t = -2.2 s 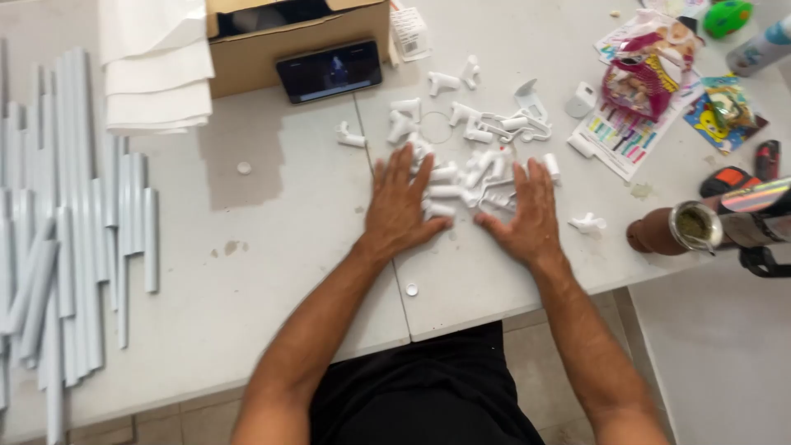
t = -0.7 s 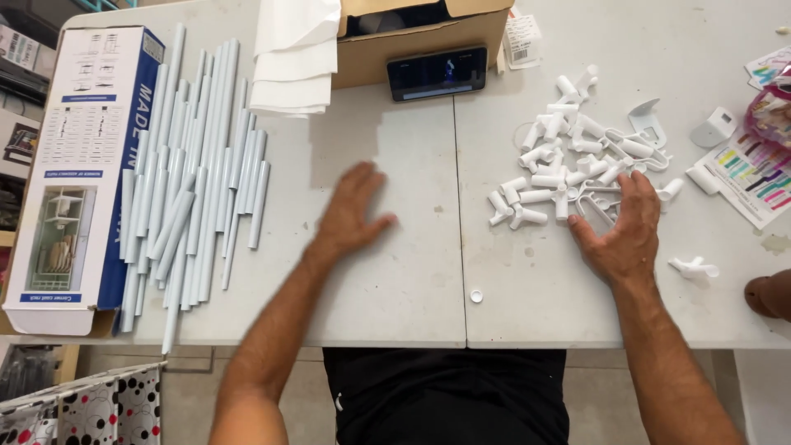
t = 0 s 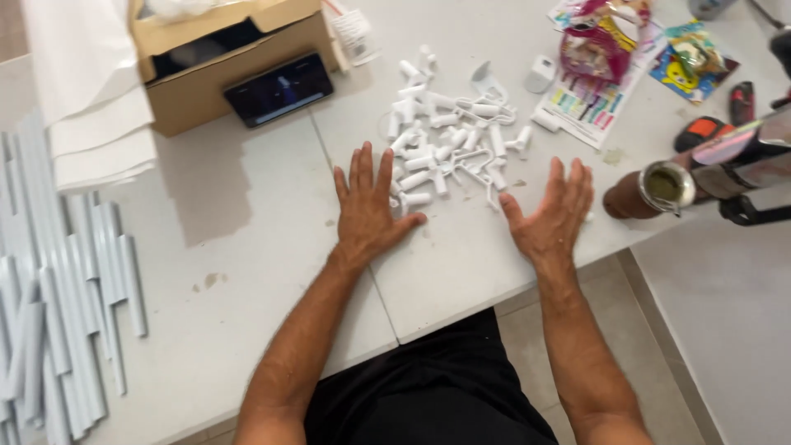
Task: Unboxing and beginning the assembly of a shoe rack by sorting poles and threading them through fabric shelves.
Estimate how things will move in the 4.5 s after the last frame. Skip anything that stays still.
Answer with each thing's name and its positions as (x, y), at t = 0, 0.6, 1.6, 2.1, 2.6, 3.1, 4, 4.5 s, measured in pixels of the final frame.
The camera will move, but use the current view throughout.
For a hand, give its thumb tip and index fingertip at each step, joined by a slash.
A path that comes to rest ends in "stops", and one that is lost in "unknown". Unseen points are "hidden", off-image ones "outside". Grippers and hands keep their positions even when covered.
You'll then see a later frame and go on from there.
pile of white plastic connectors: (451, 142) (465, 127) (451, 117) stops
stack of white fabric sheets: (93, 93) (93, 93) (93, 93) (93, 93) (93, 93) (77, 47) (90, 158) (91, 157)
left hand: (431, 220)/(390, 151) (458, 196)/(428, 124) (367, 231)/(370, 219) (174, 358)/(193, 358) (198, 260)/(193, 265) (106, 101)/(104, 82) (50, 206)/outside (101, 204)/(59, 205)
right hand: (497, 199)/(557, 159) (479, 211)/(532, 142) (472, 183)/(491, 150) (420, 261)/(429, 211) (413, 252)/(423, 212) (416, 256)/(426, 214) (415, 254)/(422, 220) (416, 258)/(421, 221)

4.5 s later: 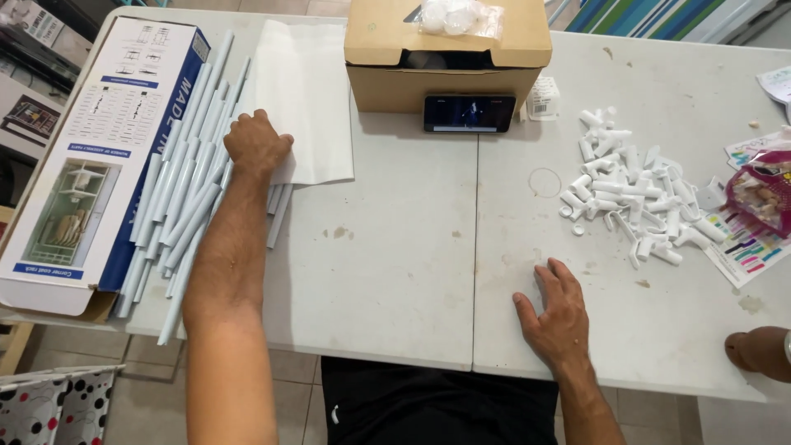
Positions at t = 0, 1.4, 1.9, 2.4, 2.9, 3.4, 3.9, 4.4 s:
white fabric shelf sheet: (303, 105) (452, 309) (452, 287) (468, 277) (448, 278) stops
thin pale blue pole: hidden hidden hidden hidden hidden (235, 242) (393, 285) (613, 289)
thin pale blue pole: hidden hidden hidden hidden hidden (224, 243) (383, 290) (355, 205)
left hand: (289, 137)/(261, 125) (396, 347)/(419, 353) (371, 207)/(383, 186) (337, 271)/(351, 262) (255, 246)/(244, 241) (214, 315)/(220, 324) (337, 419)/(341, 437) (336, 327)/(347, 329)
right hand: (520, 297)/(538, 268) (487, 290)/(489, 240) (548, 309)/(552, 277) (584, 216)/(600, 198) (523, 274)/(525, 256) (514, 305)/(512, 276) (427, 375)/(414, 338) (577, 324)/(559, 328)

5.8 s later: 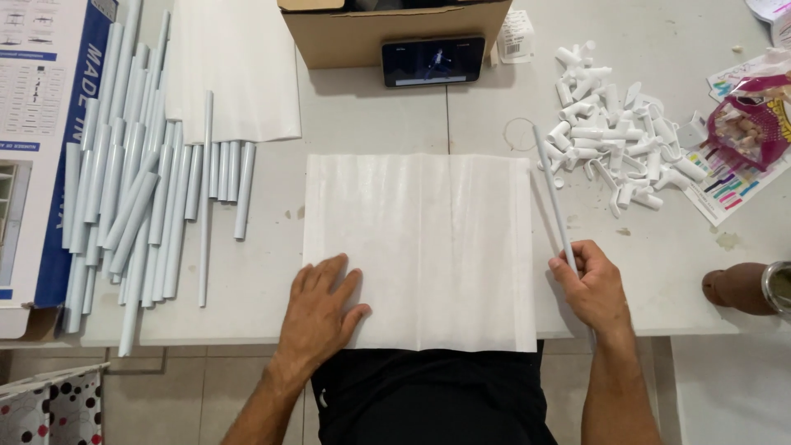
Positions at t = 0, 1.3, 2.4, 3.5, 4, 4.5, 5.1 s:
white fabric shelf sheet: (420, 251) (425, 247) (405, 233) (407, 224) (388, 216) stops
thin pale blue pole: (564, 235) (529, 224) (523, 241) (519, 232) (581, 280) (589, 301) (618, 319)
left hand: (365, 307)/(357, 273) (342, 326)/(346, 301) (437, 343)/(438, 348) (480, 352)/(485, 299) (453, 294)/(462, 269) (453, 297)/(460, 271) (460, 306)/(468, 296)
right hand: (556, 260)/(559, 263) (525, 239)/(530, 216) (528, 251)/(527, 239) (523, 237)/(523, 234) (585, 288)/(585, 278) (588, 307)/(587, 296) (608, 324)/(610, 315)

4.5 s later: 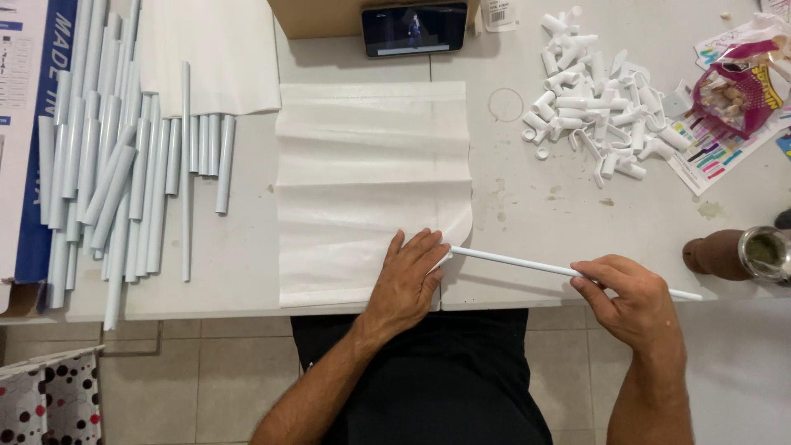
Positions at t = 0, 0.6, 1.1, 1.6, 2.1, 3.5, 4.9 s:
white fabric shelf sheet: (373, 194) (376, 198) (376, 200) (375, 198) (382, 191) (397, 187) (388, 194)
thin pale blue pole: (575, 273) (607, 294) (610, 302) (607, 302) (546, 294) (405, 272) (404, 299)
left hand: (441, 271)/(448, 246) (448, 281)/(456, 270) (471, 279)/(460, 276) (473, 278)/(456, 279) (485, 278)/(485, 285) (441, 272)/(443, 272) (408, 302)/(410, 284)
right hand: (574, 279)/(574, 269) (594, 295)/(596, 286) (594, 300)/(595, 297) (593, 299)/(592, 295) (536, 293)/(535, 284) (506, 278)/(504, 269) (513, 296)/(517, 265)

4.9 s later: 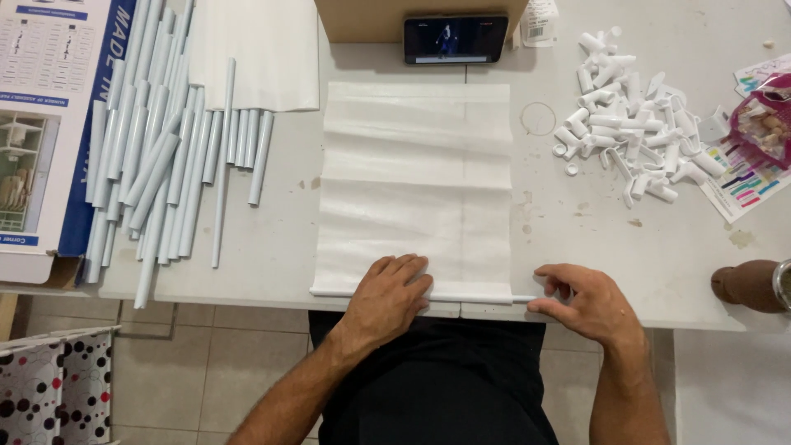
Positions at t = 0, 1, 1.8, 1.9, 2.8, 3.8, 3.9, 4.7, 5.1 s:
white fabric shelf sheet: (415, 193) (418, 193) (418, 193) (418, 193) (418, 193) (418, 193) (416, 195) (410, 230) (411, 230)
thin pale blue pole: (224, 163) (224, 163) (224, 163) (224, 163) (221, 151) (586, 233) (580, 234) (598, 235) (614, 233)
left hand: (425, 302)/(428, 284) (229, 194)/(217, 179) (222, 190)/(210, 175) (213, 193)/(200, 178) (219, 208)/(214, 225) (453, 254)/(447, 227) (450, 189)/(445, 157) (490, 149)/(491, 133) (497, 150)/(497, 153)
right hand: (531, 305)/(537, 274) (534, 244)/(545, 252) (534, 245)/(546, 252) (537, 246)/(550, 250) (544, 247)/(552, 250) (586, 238)/(573, 231) (583, 234)/(569, 227) (594, 234)/(589, 221) (610, 233)/(607, 219)

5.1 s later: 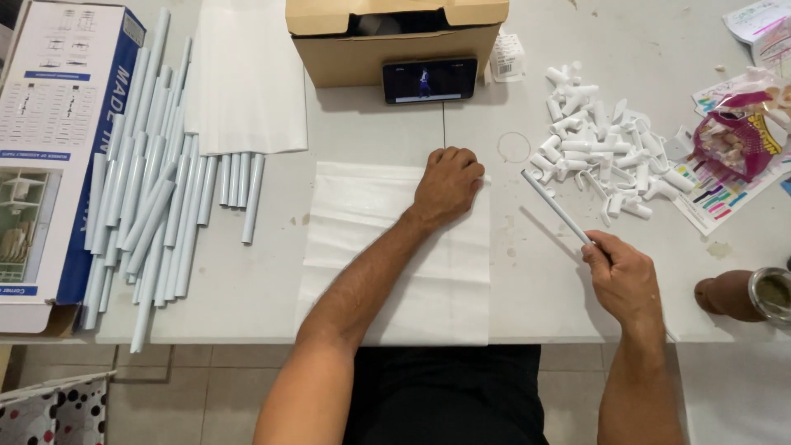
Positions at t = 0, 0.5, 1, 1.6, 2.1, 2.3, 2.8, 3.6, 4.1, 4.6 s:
thin pale blue pole: (593, 248) (598, 245) (595, 244) (593, 245) (592, 247) (596, 251) (593, 258) (588, 259) (600, 224) (561, 191)
left hand: (476, 177)/(477, 179) (475, 180)/(480, 178) (474, 181)/(481, 178) (470, 177)/(479, 181) (484, 177)/(477, 181) (484, 177)/(476, 180) (480, 177)/(482, 180) (480, 179)/(483, 184) (485, 183)/(491, 186) (495, 183)/(497, 184)
right hand: (589, 249)/(585, 235) (573, 233)/(571, 225) (571, 231)/(570, 221) (573, 238)/(570, 225) (571, 240)/(569, 226) (570, 242)/(568, 230) (568, 250)/(566, 234) (565, 251)/(564, 234) (580, 220)/(572, 209) (537, 198)/(539, 181)

